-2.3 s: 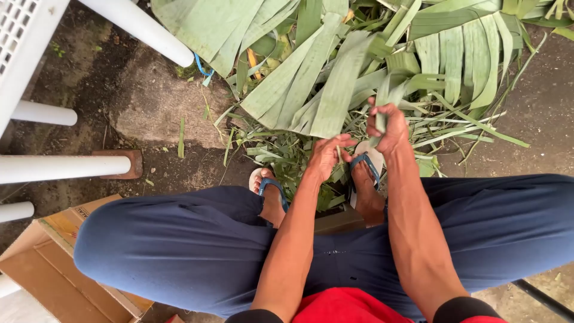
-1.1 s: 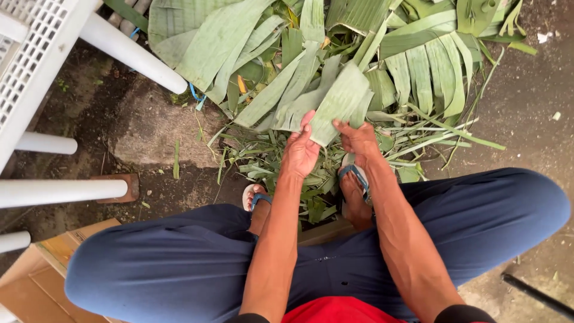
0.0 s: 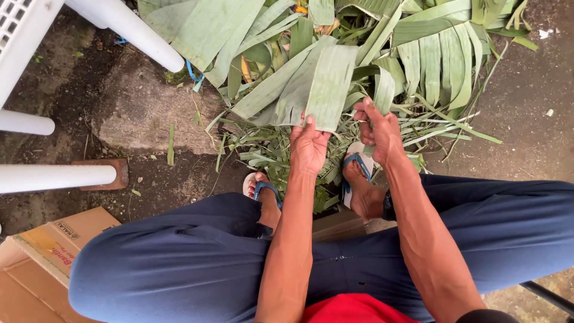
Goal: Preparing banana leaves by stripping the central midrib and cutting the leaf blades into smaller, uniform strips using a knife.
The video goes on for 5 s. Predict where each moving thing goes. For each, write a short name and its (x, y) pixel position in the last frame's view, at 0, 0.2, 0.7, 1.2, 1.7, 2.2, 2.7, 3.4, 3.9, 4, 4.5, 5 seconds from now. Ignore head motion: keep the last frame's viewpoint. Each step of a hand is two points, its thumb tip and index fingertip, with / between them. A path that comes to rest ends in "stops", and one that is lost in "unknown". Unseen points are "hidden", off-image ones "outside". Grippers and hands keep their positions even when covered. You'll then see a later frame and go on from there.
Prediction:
large split banana leaf: (300, 85) (304, 86) (315, 82) (322, 83) (305, 90) (305, 88) (307, 91) (306, 90) (304, 93) (305, 91) (308, 89) (290, 100)
bunch of banana leaf strips: (384, 90) (380, 88) (383, 88) (413, 57) (370, 88) (364, 86) (363, 87) (362, 86) (358, 89) (361, 86) (352, 93) (343, 100)
left hand: (311, 116)/(309, 106) (315, 120)/(312, 108) (325, 123)/(320, 112) (331, 133)/(326, 133) (332, 135)/(327, 130) (328, 129)/(322, 124) (327, 124)/(321, 120) (328, 122)/(321, 119) (324, 126)/(319, 122) (326, 128)/(322, 124) (305, 135)/(303, 132) (307, 130)/(302, 129)
right hand: (367, 98)/(356, 107) (358, 97)/(348, 106) (360, 100)/(360, 111) (377, 64)/(409, 71) (343, 109)/(345, 115) (331, 117)/(337, 115) (329, 117)/(340, 108) (327, 117)/(339, 105) (324, 115)/(339, 106) (326, 108)/(341, 102) (367, 54)/(383, 52) (320, 118)/(327, 118)

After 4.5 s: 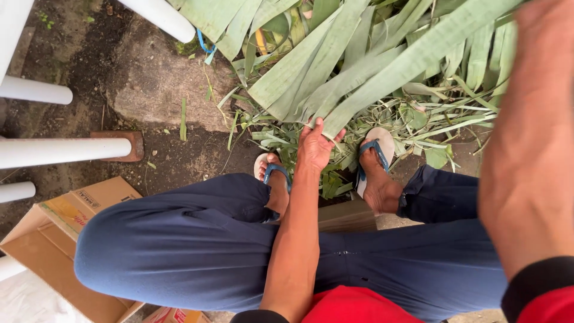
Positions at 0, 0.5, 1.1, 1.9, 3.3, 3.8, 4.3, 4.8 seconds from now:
large split banana leaf: (327, 67) (307, 79) (308, 79) (307, 79) (311, 80) (305, 77) (312, 74) (312, 76)
bunch of banana leaf strips: (378, 75) (367, 82) (369, 77) (367, 77) (424, 33) (469, 33) (376, 77) (378, 76)
left hand: (320, 118)/(319, 115) (324, 113)/(318, 111) (322, 112)/(317, 110) (333, 116)/(320, 110) (331, 126)/(320, 122) (326, 114)/(315, 108) (325, 112)/(318, 109) (337, 114)/(331, 111)
right hand: (401, 29)/(422, 25) (338, 101)/(346, 102) (340, 107)/(346, 95) (340, 108)/(347, 94) (403, 33)/(408, 37) (382, 81)/(384, 85) (345, 102)/(348, 102) (349, 98)/(350, 97)

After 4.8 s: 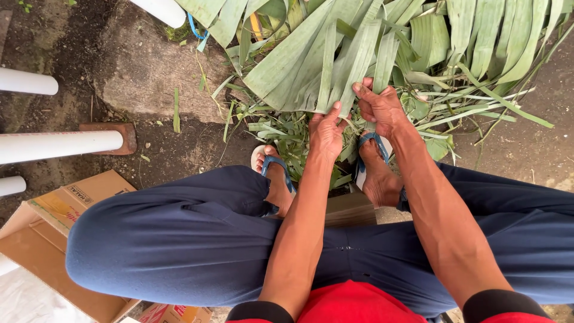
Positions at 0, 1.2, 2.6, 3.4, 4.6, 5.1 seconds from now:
bunch of banana leaf strips: (386, 61) (381, 68) (373, 73) (374, 71) hidden (389, 67)
left hand: (341, 102)/(334, 99) (344, 111)/(330, 102) (346, 106)/(329, 95) (341, 104)/(329, 94) (332, 117)/(326, 112) (347, 114)/(341, 106)
right hand: (354, 85)/(355, 84) (353, 102)/(354, 100) (343, 108)/(346, 106) (336, 98)/(338, 89) unknown

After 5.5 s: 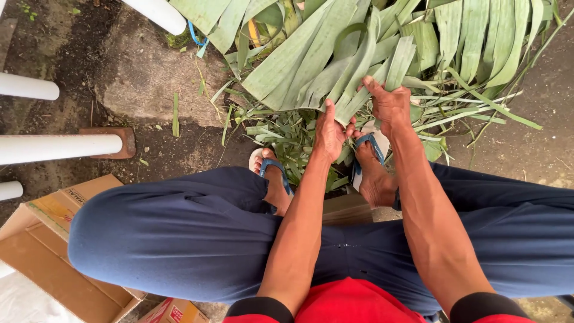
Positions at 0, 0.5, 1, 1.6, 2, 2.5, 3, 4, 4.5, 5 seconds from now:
bunch of banana leaf strips: (400, 63) (403, 60) (402, 67) (428, 70) (481, 38) (407, 52) (383, 80) (382, 78) (393, 82) (405, 84)
left hand: (329, 99)/(348, 108) (331, 96)/(346, 101) (333, 99)/(347, 105) (332, 96)/(348, 100) (334, 97)/(349, 110) (358, 107)/(355, 108) (361, 119)/(359, 119) (325, 102)/(334, 111) (319, 107)/(337, 108) (318, 103)/(335, 116)
right hand: (364, 80)/(374, 90) (363, 74)/(362, 79) (367, 81)/(374, 93) (390, 70)/(385, 75) (423, 53)/(420, 56) (390, 81)/(375, 88) (368, 83)/(351, 94) (350, 94)/(358, 100) (356, 94)/(363, 104) (368, 88)/(375, 98)

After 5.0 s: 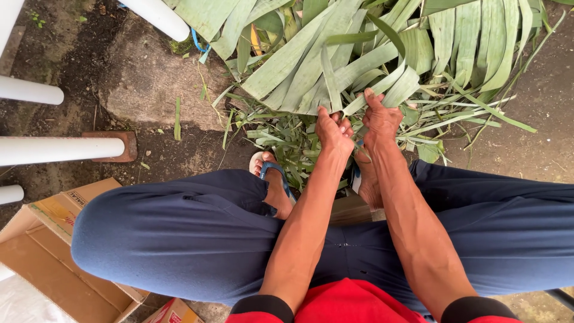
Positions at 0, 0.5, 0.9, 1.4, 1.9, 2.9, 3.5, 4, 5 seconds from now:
large split banana leaf: (307, 61) (305, 61) (298, 66) (306, 61) (308, 59) (312, 62) (314, 56) (309, 62) outside
bunch of banana leaf strips: (402, 87) (420, 83) (472, 67) (384, 80) (391, 76) (378, 87) (400, 66) (375, 60) outside
left hand: (317, 106)/(334, 118) (328, 102)/(344, 116) (314, 103)/(322, 117) (332, 103)/(335, 121) (321, 106)/(336, 107) (337, 114)/(350, 121) (310, 97)/(314, 91) (300, 104)/(299, 96) (327, 50)/(320, 37)
right hand: (365, 92)/(372, 101) (384, 83)/(393, 94) (441, 64)/(444, 68) (362, 94)/(358, 96) (357, 85)/(367, 90) (361, 101)/(357, 109) (387, 78)/(374, 80) (355, 99)/(352, 118) outside

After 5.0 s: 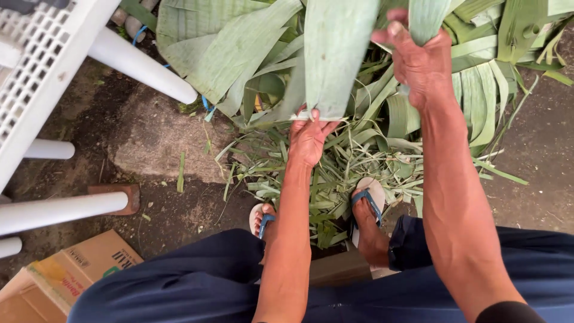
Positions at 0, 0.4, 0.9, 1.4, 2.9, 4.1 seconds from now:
large split banana leaf: (327, 54) (288, 96) stops
bunch of banana leaf strips: (426, 20) (399, 89) (356, 124) (307, 160) (260, 134) (317, 175)
black-handled knife: hidden hidden outside hidden outside (353, 228)
left hand: (322, 119)/(316, 107) (335, 149)/(340, 164) (338, 132)/(348, 138) (298, 145)/(316, 142) (282, 138)/(295, 140) (292, 155)/(306, 150)
right hand: (389, 30)/(387, 24) (389, 92)/(375, 94) (345, 143)/(342, 159) (322, 211)/(321, 207) (45, 8)/outside (357, 231)/(360, 220)

